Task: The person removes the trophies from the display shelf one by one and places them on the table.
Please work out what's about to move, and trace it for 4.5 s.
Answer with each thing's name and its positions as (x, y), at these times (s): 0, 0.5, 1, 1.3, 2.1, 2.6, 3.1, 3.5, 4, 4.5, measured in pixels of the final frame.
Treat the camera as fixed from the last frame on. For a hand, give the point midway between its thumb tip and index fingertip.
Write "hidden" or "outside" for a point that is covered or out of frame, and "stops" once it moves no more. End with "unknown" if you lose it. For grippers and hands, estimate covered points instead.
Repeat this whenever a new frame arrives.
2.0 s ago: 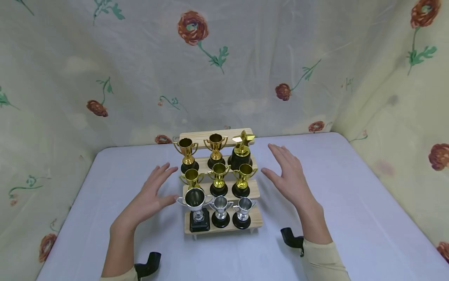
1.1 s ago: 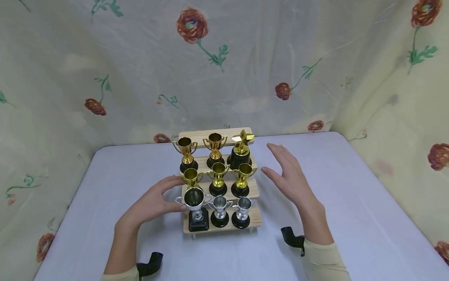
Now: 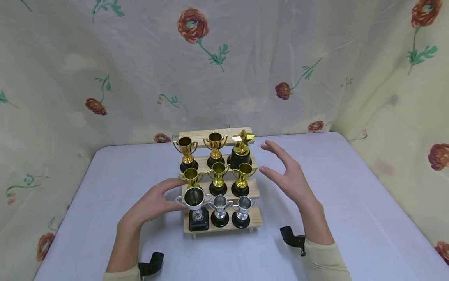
right hand: (268, 153) (267, 152) (263, 153) (259, 151) (254, 152) (252, 151) (254, 150) (253, 145) (251, 145) (257, 143)

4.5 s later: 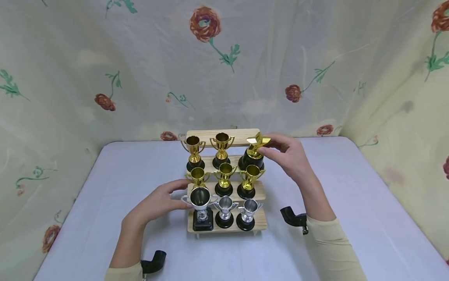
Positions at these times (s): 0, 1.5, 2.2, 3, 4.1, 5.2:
gold star trophy with black base: (254, 152) (279, 148) (274, 152) (271, 154) (271, 155) (258, 165)
right hand: (265, 145) (289, 139) (282, 143) (279, 147) (282, 146) (286, 123)

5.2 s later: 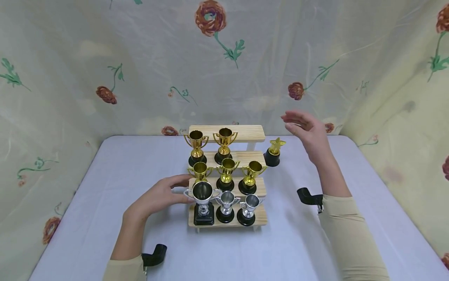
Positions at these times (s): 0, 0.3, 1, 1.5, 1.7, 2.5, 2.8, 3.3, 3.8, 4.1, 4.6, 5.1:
bronze-gold cup trophy with black base: (224, 146) (224, 146) (224, 146) (224, 146) (224, 146) (224, 146) (224, 146) (224, 146) (228, 146) (232, 147) (238, 146) (254, 141)
right hand: (289, 120) (287, 118) (271, 119) (259, 123) (254, 127) (243, 134) (242, 137) (241, 136) (245, 136) (248, 137) (256, 135) (272, 131)

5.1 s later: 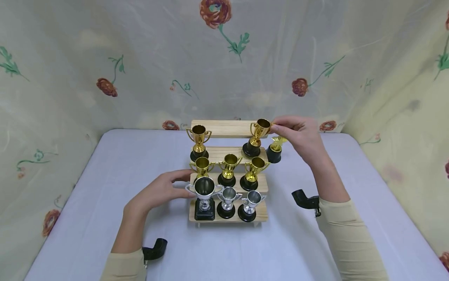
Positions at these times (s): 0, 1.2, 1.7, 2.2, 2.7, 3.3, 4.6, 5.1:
bronze-gold cup trophy with black base: (257, 137) (280, 142) (286, 145) (290, 146) (293, 147) (295, 146) (294, 150) (294, 149)
right hand: (275, 128) (297, 130) (301, 134) (304, 136) (307, 138) (308, 137) (309, 140) (307, 140)

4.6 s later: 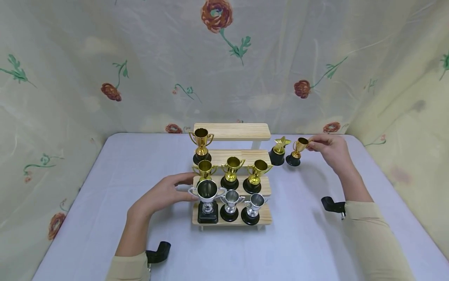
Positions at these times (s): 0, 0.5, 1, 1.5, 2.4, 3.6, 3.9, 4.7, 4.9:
right hand: (312, 142) (310, 142) (309, 142) (309, 142) (308, 142) (317, 136) (314, 133) (303, 129) (301, 129)

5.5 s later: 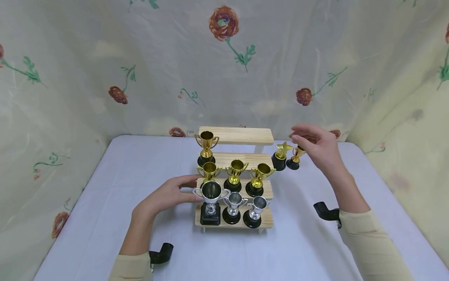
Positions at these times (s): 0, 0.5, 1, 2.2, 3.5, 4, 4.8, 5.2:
right hand: (295, 133) (291, 135) (286, 135) (262, 138) (242, 138) (241, 139) (230, 142) (225, 143)

